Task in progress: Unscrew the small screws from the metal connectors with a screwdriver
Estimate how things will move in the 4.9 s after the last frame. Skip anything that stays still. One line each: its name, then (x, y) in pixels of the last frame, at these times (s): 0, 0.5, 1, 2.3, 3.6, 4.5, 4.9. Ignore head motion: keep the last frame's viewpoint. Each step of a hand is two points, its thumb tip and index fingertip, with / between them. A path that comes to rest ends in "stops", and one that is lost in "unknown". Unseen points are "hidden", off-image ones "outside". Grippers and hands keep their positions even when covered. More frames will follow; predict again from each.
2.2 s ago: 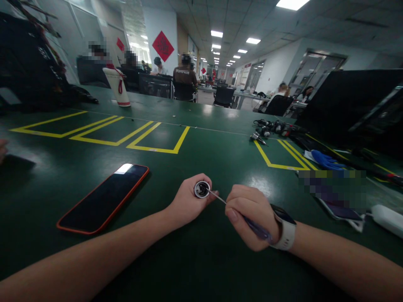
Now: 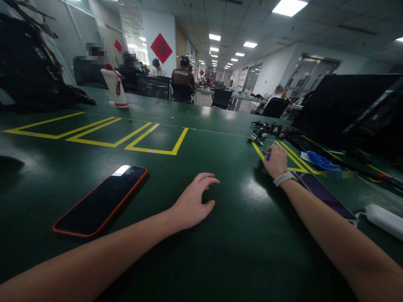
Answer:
purple-handled screwdriver: (269, 154) (263, 155) hidden hidden (242, 179) (236, 188) (236, 193)
left hand: (214, 202)/(221, 184) (215, 201)/(222, 190) (214, 202)/(223, 191) (213, 202)/(222, 192) (212, 187)/(213, 174) (211, 191)/(208, 193) (210, 191)/(207, 192)
right hand: (267, 157)/(265, 153) (264, 155)/(262, 152) (245, 144)/(248, 139) (244, 142)/(247, 138) (228, 182)/(219, 169) (222, 188)/(221, 194) (223, 192)/(221, 197)

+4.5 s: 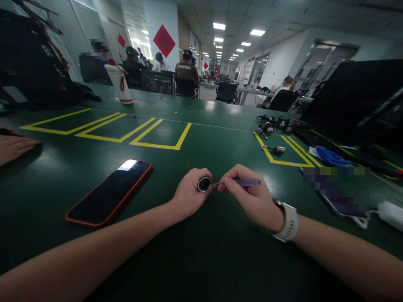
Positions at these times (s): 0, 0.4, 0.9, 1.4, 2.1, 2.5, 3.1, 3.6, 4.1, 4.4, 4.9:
purple-handled screwdriver: (238, 182) (237, 187) (237, 182) (237, 187) (237, 186) (237, 180) (235, 182) (238, 187) (230, 206) (226, 214) (225, 212)
right hand: (223, 182)/(223, 188) (224, 186)/(223, 191) (225, 178)/(225, 185) (224, 184)/(224, 192) (225, 183)/(225, 191) (227, 175)/(227, 183) (224, 181)/(221, 183) (227, 184)/(224, 189) (220, 205)/(213, 205) (219, 212)/(214, 213) (219, 211)/(213, 212)

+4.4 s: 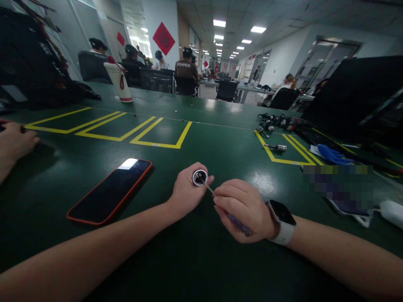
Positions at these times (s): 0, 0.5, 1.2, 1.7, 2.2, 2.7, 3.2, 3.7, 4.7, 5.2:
purple-handled screwdriver: (227, 212) (227, 210) (236, 200) (238, 214) (238, 202) (240, 183) (218, 189) (242, 154) (269, 133) (264, 127)
round metal connector: (200, 177) (200, 179) (205, 183) (206, 187) (202, 183) (200, 182) (208, 186) (235, 160) (267, 130) (269, 135)
left hand: (212, 177)/(206, 181) (210, 179)/(206, 183) (214, 182)/(207, 185) (216, 188)/(211, 190) (218, 184)/(208, 189) (217, 184)/(209, 187) (214, 194)/(221, 175) (212, 185)/(215, 164) (216, 193)/(222, 179) (215, 191)/(223, 180)
right hand: (221, 210)/(215, 211) (220, 209)/(214, 211) (224, 199)/(221, 203) (226, 208)/(226, 215) (227, 203)/(219, 206) (231, 182)/(227, 185) (214, 198)/(207, 195) (243, 157)/(237, 157) (266, 129)/(266, 131) (255, 129)/(258, 127)

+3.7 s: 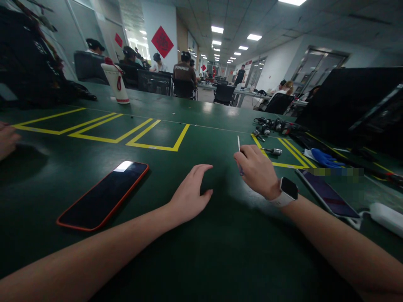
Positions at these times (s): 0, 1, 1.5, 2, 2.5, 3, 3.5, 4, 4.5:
purple-handled screwdriver: (240, 158) (265, 137) (261, 131) (258, 127) (230, 151) (224, 163) (223, 165) (222, 165) (225, 161)
round metal connector: (232, 165) (264, 134) (266, 140) (268, 145) (270, 151) stops
round metal connector: (256, 133) (256, 133) (249, 128) (245, 126) (211, 142) (206, 160) (206, 164) (205, 166) (213, 159)
left hand: (211, 189)/(213, 167) (214, 197)/(220, 182) (213, 195)/(221, 183) (213, 193)/(222, 183) (206, 169)/(199, 161) (178, 153)/(177, 146) (164, 171)/(168, 175) (168, 171)/(173, 177) (197, 158)/(197, 154)
right hand: (241, 161)/(235, 160) (262, 134)/(263, 135) (252, 133)/(255, 131) (246, 132)/(249, 129) (220, 157)/(219, 157) (214, 172)/(215, 170) (214, 175)/(214, 173) (213, 176)/(213, 174) (216, 170)/(218, 168)

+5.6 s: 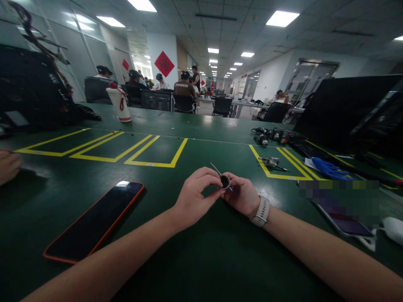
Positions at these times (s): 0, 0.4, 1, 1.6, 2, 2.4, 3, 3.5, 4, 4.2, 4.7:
purple-handled screwdriver: (223, 177) (212, 173) (233, 175) (228, 177) (230, 178) (238, 176) (231, 184) (227, 190) stops
round metal connector: (224, 182) (233, 193) (218, 195) (212, 181) (213, 179) (206, 181) (203, 184) stops
left hand: (222, 190)/(224, 189) (228, 201)/(233, 193) (217, 202)/(227, 200) (217, 197)/(222, 195) (217, 198)/(222, 197) (204, 185)/(210, 174) (208, 189)/(207, 175) stops
right hand: (226, 185)/(226, 181) (223, 186)/(223, 185) (226, 180)/(227, 169) (220, 178)/(221, 173) (221, 177)/(223, 175) (236, 163)/(230, 175) (220, 180)/(218, 191) (216, 188)/(215, 199) (220, 182)/(218, 191) (218, 184)/(216, 194) (218, 185)/(217, 198)

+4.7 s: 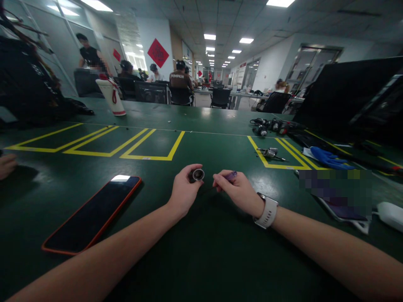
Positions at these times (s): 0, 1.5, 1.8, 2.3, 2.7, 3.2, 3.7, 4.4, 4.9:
purple-handled screwdriver: (225, 179) (221, 188) (219, 191) (224, 188) (222, 190) (223, 196) (214, 183) (231, 164) (247, 156)
round metal connector: (198, 175) (200, 177) (202, 178) (202, 177) (202, 177) (202, 177) (206, 181) (223, 167) (237, 156)
left hand: (204, 181)/(202, 165) (205, 176)/(202, 167) (205, 177)/(204, 168) (205, 178)/(204, 167) (205, 178)/(204, 168) (205, 178)/(204, 168) (209, 183)/(208, 167) (196, 170)/(199, 159) (191, 162)/(193, 165)
right hand: (214, 176)/(214, 188) (212, 188)/(208, 190) (211, 189)/(208, 191) (215, 188)/(213, 191) (214, 190)/(211, 193) (214, 196)/(211, 197) (212, 191)/(205, 186) (221, 172)/(223, 165) (235, 154)/(242, 153)

